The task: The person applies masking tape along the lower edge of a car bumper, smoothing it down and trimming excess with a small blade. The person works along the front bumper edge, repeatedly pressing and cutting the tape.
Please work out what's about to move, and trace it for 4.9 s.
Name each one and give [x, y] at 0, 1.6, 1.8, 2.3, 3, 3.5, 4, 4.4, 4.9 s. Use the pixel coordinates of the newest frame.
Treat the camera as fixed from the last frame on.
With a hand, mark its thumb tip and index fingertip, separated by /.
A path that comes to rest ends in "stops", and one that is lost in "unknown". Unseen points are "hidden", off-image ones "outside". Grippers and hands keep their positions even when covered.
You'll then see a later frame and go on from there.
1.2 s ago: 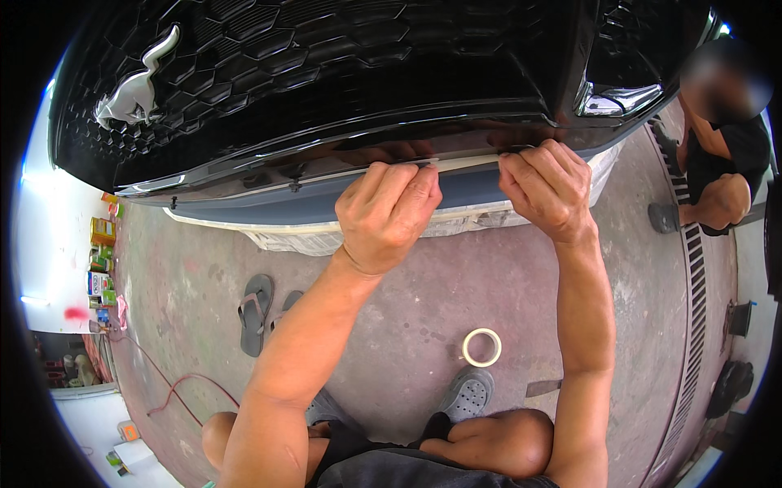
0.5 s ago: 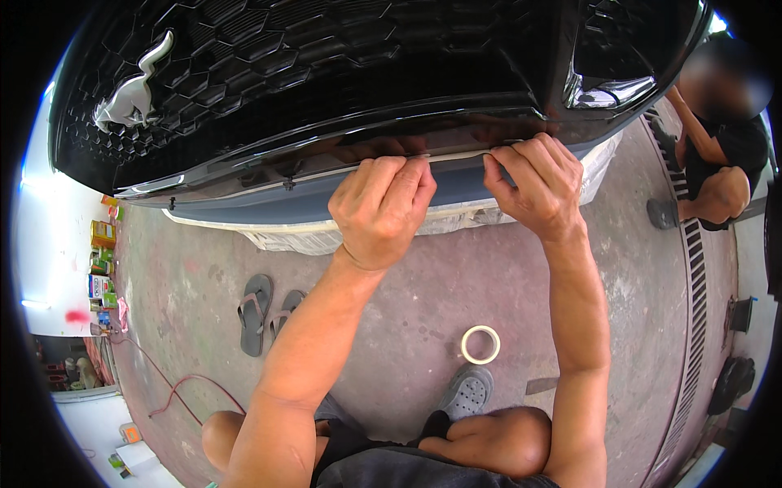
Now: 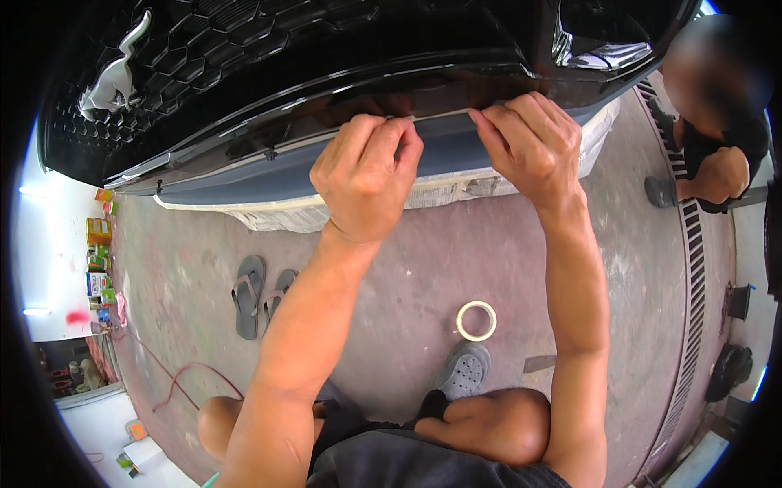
left hand: [402, 127]/[402, 123] [397, 123]/[379, 68] [403, 121]/[393, 64] [262, 234]/[254, 227] [276, 272]/[259, 254] [445, 110]/[524, 74] [437, 95]/[523, 72] [361, 116]/[431, 68] [439, 103]/[516, 60]
right hand: [479, 114]/[492, 116] [488, 113]/[527, 138] [468, 114]/[512, 134] [534, 138]/[550, 162] [565, 206]/[565, 211] [515, 179]/[515, 181] [507, 186]/[506, 183] [513, 188]/[514, 186] [517, 189]/[516, 189]

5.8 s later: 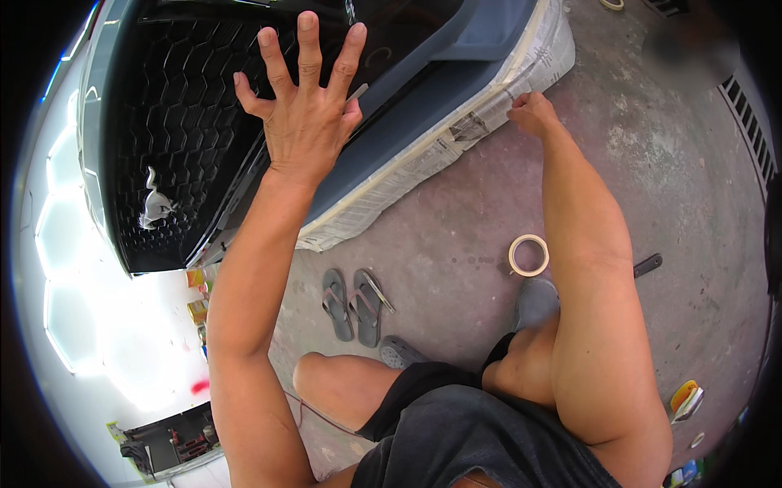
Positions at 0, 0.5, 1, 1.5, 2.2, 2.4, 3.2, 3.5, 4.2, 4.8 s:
left hand: [352, 100]/[374, 38] [319, 138]/[315, 82] [336, 118]/[355, 60] [337, 121]/[339, 57] [346, 102]/[362, 39] unknown
right hand: [510, 116]/[514, 113] [512, 113]/[517, 110] [511, 109]/[517, 110] [514, 111]/[520, 110] [509, 111]/[516, 107] [510, 113]/[514, 107] [507, 116]/[512, 110] [507, 112]/[513, 108] [509, 103]/[515, 97] [385, 100]/[369, 78]

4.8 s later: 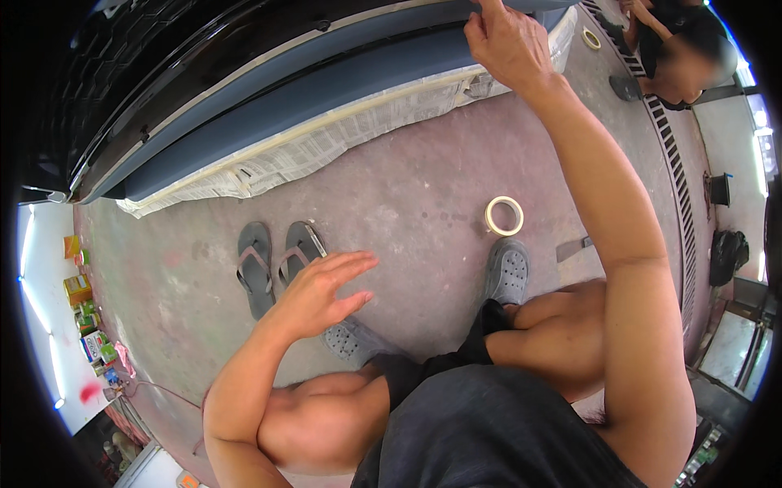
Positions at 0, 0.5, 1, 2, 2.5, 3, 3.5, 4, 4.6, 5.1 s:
roll of masking tape: [503, 216] [503, 216] [503, 216] [503, 216] [511, 207] [413, 169] [407, 177] [461, 127] [471, 143] [472, 128]
left hand: [367, 298]/[374, 262] [374, 294]/[380, 253] [354, 294]/[359, 252] [295, 264]/[279, 247] [299, 264]/[295, 250] [305, 241]/[310, 225] [387, 157]/[390, 136] [403, 127]/[391, 128] [407, 128]/[398, 138] [382, 125]/[383, 133]
right hand: [476, 17]/outside [434, 47]/[492, 6] [303, 140]/[306, 72] [478, 225]/[501, 200] [503, 219]/[525, 189] [432, 158]/[426, 132] [422, 163]/[391, 111] [426, 141]/[396, 96] [450, 151]/[420, 96] [451, 135]/[419, 78]

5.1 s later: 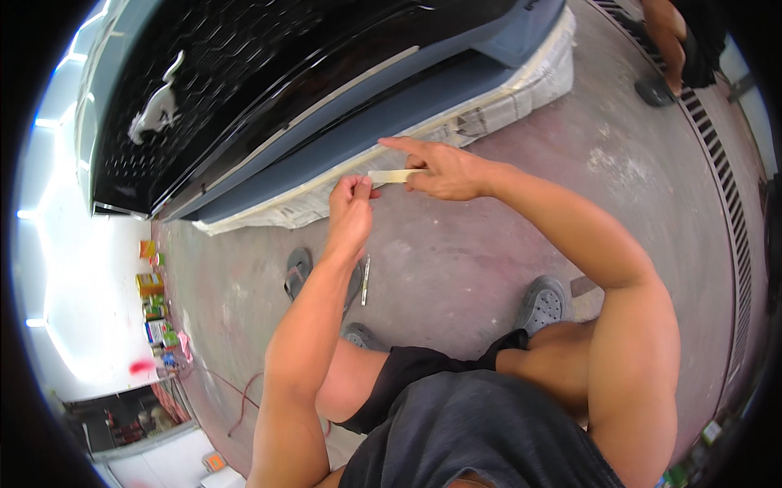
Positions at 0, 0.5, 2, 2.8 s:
roll of masking tape: [415, 177] [405, 171] [413, 169] [496, 232]
short piece of masking tape: hidden hidden [373, 168] [381, 183]
left hand: [367, 177]/[372, 182] [382, 171]/[366, 177] [388, 168]/[355, 165] [379, 184]/[349, 189]
right hand: [410, 183]/[384, 137] [414, 182]/[381, 130] [402, 173]/[398, 177] [467, 257]/[454, 245]

